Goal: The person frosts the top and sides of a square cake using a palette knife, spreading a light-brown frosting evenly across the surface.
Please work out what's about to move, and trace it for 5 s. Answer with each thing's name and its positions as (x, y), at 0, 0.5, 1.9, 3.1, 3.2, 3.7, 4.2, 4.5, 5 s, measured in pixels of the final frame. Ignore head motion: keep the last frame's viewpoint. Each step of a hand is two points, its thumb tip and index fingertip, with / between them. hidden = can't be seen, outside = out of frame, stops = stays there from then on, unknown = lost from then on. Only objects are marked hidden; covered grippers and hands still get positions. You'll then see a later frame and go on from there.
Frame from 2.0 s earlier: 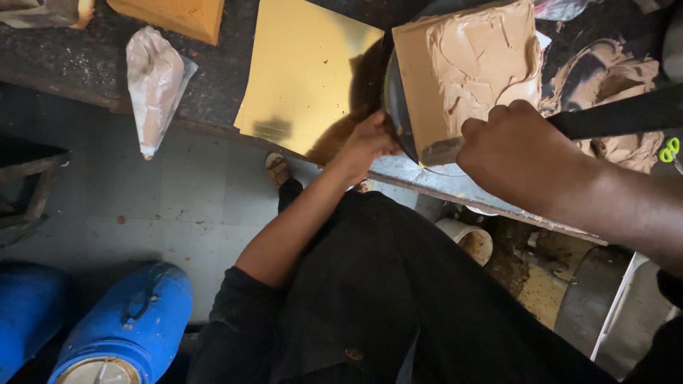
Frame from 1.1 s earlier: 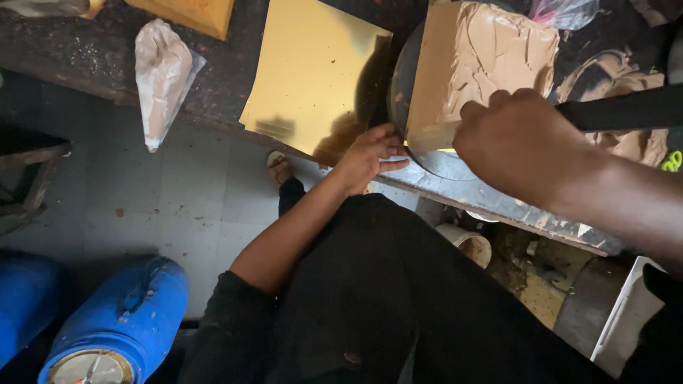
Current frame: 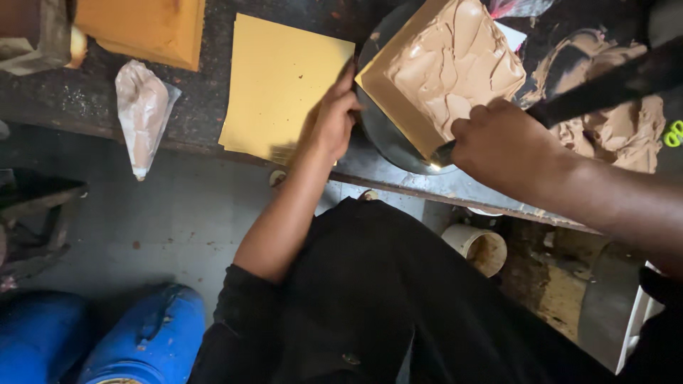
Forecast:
black-handled palette knife: (555, 110) (619, 89) (599, 128) outside outside (507, 52) outside (535, 68) (546, 104)
square frosted cake on gold board: (446, 75) (449, 78) (448, 72) (448, 72) (448, 72) (448, 72) (448, 72) (468, 64) (463, 78)
round grey cake turntable: (438, 90) (432, 89) (435, 87) (435, 87) (435, 87) (435, 87) (435, 87) (449, 88) (447, 100)
left hand: (354, 100)/(355, 64) (375, 164)/(366, 138) (394, 151)/(388, 131) (382, 150)/(378, 133) (382, 150)/(377, 132) (378, 149)/(375, 129) (376, 147)/(379, 139) (379, 143)/(384, 140) (370, 132)/(373, 126)
right hand: (488, 159)/(487, 157) (584, 113)/(600, 97) (488, 153)/(487, 147) outside (446, 2)/outside (446, 126)/(440, 122) (475, 61)/(463, 48) (456, 130)/(457, 127) (475, 156)/(467, 151)

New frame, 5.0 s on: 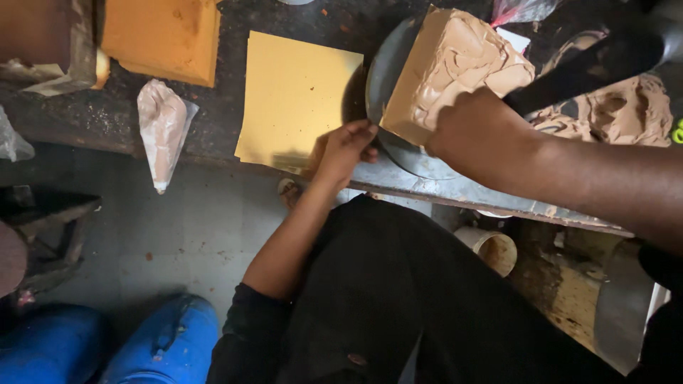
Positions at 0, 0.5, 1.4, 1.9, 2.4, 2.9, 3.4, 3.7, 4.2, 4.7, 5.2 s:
black-handled palette knife: (528, 98) (676, 154) (532, 194) (520, 151) (542, 161) (490, 191) (496, 117) (479, 106) (570, 100) outside outside
square frosted cake on gold board: (459, 75) (492, 89) (516, 78) (516, 78) (516, 78) (516, 78) (516, 78) (516, 78) (516, 78) (477, 58) (475, 64)
round grey cake turntable: (446, 96) (460, 96) (493, 90) (493, 90) (493, 90) (493, 90) (493, 90) (493, 90) (493, 90) (458, 73) (460, 79)
frosting-smeared triangular comb scraper: (610, 185) (610, 185) (610, 185) (610, 185) (610, 185) (610, 185) (610, 185) (593, 171) (613, 184) (585, 187) (646, 115)
left hand: (372, 131)/(375, 126) (373, 129)/(373, 127) (377, 151)/(372, 145) (403, 141)/(401, 146) (400, 136)/(396, 135) (404, 142)/(401, 138) (398, 149)/(389, 144) (451, 190)/(445, 176) (459, 161)/(468, 146) (365, 138)/(366, 143) (419, 130)/(386, 70)
right hand: (472, 150)/(465, 145) (652, 187)/(652, 162) (503, 204)/(518, 184) (490, 176)/(496, 164) (524, 179)/(521, 172) (476, 189)/(470, 197) (473, 134)/(482, 118) (563, 167)/(595, 176) (592, 184)/(593, 176) (571, 195)/(571, 183) (595, 127)/(598, 121)

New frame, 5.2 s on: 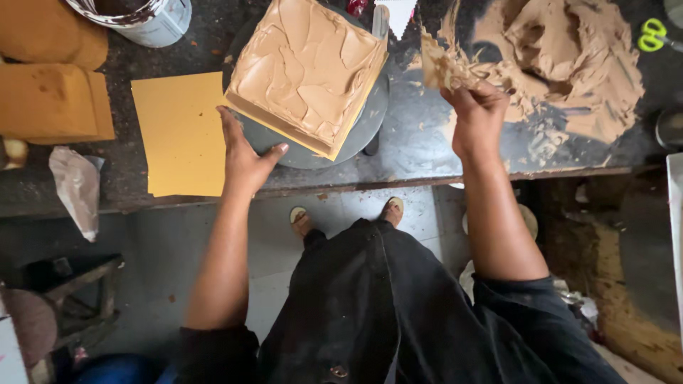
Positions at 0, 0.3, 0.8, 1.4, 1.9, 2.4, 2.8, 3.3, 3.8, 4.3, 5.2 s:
square frosted cake on gold board: (306, 73) (299, 74) (299, 74) (299, 74) (298, 78) (295, 76) (294, 80) (294, 80) (294, 80) (293, 75) (296, 85)
frosting-smeared triangular comb scraper: (440, 66) (429, 49) (393, 44) (362, 121) (446, 101) (417, 83) (387, 70) (362, 100) (327, 185) (419, 171) (382, 56)
left hand: (284, 146)/(218, 106) (289, 147)/(215, 111) (292, 147)/(216, 116) (294, 144)/(218, 114) (291, 146)/(225, 123) (255, 138)/(242, 114) (268, 148)/(243, 124) (273, 150)/(244, 128) (281, 152)/(254, 133) (291, 152)/(261, 135) (301, 155)/(234, 117)
right hand: (453, 89)/(450, 83) (432, 72)/(432, 75) (393, 71)/(386, 70) (365, 146)/(361, 146) (449, 145)/(446, 129) (425, 114)/(421, 106) (398, 98)/(393, 91) (366, 122)/(363, 113) (357, 196)/(347, 184) (435, 177)/(430, 172) (395, 72)/(390, 67)

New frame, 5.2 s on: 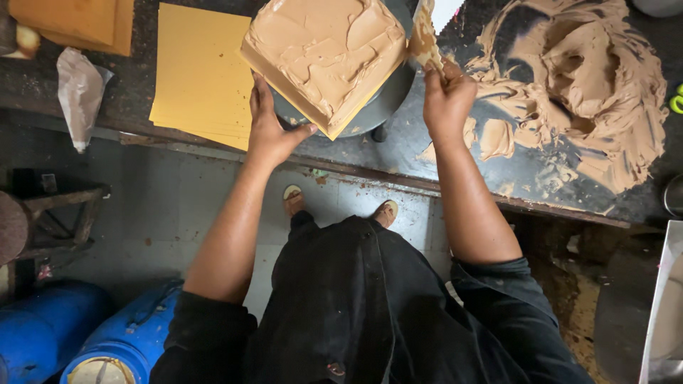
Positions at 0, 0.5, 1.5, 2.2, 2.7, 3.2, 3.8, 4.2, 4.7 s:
frosting-smeared triangular comb scraper: (424, 43) (383, 91) (448, 74) (398, 73) (377, 144) (436, 180) (429, 67) (420, 71) (397, 92)
left hand: (314, 129)/(254, 73) (314, 129)/(255, 73) (314, 127)/(254, 72) (315, 129)/(253, 73) (317, 126)/(255, 73) (255, 112)/(259, 102) (292, 124)/(290, 112) (298, 124)/(292, 114) (301, 124)/(294, 116)
right hand: (430, 66)/(426, 60) (388, 113)/(382, 106) (451, 112)/(449, 118) (400, 103)/(393, 110) (398, 172)/(391, 168) (442, 190)/(442, 181) (435, 97)/(431, 87) (422, 103)/(419, 96) (401, 119)/(396, 108)

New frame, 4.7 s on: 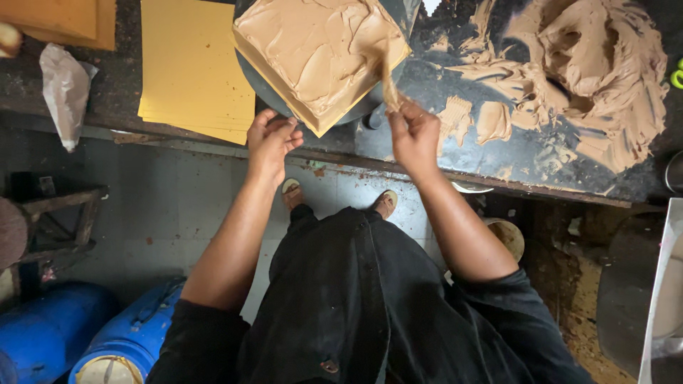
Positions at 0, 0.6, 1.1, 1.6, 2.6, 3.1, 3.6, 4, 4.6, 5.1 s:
square frosted cake on gold board: (318, 51) (318, 51) (325, 47) (328, 48) (327, 45) (327, 45) (327, 45) (330, 50) (329, 42) (326, 43)
frosting-smeared triangular comb scraper: (388, 83) (338, 160) (405, 163) (430, 83) (410, 67) (377, 96) (334, 145) (431, 125) (446, 83) (425, 42)
left hand: (292, 120)/(285, 112) (297, 122)/(289, 116) (280, 117)/(267, 103) (259, 102)/(262, 96) (291, 115)/(281, 106) (294, 116)/(282, 106) (296, 118)/(292, 118) (291, 115)/(287, 115) (290, 113)/(278, 96) (290, 115)/(279, 100)
right hand: (393, 111)/(388, 100) (367, 180)/(358, 175) (424, 190)/(415, 179) (442, 118)/(441, 102) (408, 104)/(410, 88) (379, 125)/(378, 107) (349, 167)/(342, 147) (433, 167)/(429, 152) (455, 120)/(454, 106) (432, 76)/(430, 61)

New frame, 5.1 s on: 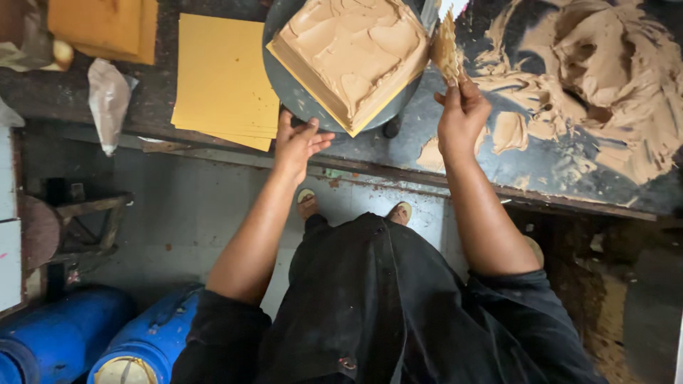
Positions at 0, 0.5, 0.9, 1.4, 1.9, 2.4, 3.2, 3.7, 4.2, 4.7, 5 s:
black-handled palette knife: (429, 17) (429, 17) (429, 17) (429, 17) (429, 17) (429, 17) (429, 17) (429, 17) (429, 17) (429, 17) (472, 67)
square frosted cake on gold board: (350, 53) (350, 53) (353, 50) (347, 47) (348, 50) (343, 45) stops
frosting-smeared triangular comb scraper: (446, 51) (387, 106) (401, 140) (496, 152) (499, 131) (448, 62) (417, 76) (370, 106) (495, 126) (594, 167) (617, 173)
left hand: (314, 119)/(304, 105) (320, 119)/(309, 109) (328, 122)/(317, 116) (274, 106)/(280, 100) (282, 106)/(282, 106) (296, 116)/(282, 102) (310, 121)/(293, 113) (314, 121)/(297, 114) (323, 152)/(320, 144) (406, 138)/(401, 116) (423, 136)/(404, 103)
right hand: (452, 83)/(450, 68) (401, 142)/(395, 125) (427, 167)/(420, 154) (500, 187)/(499, 167) (502, 159)/(510, 148) (457, 91)/(453, 84) (410, 102)/(414, 88) (375, 133)/(369, 123) (489, 170)/(492, 153) (594, 191)/(588, 186) (537, 173)/(542, 162)

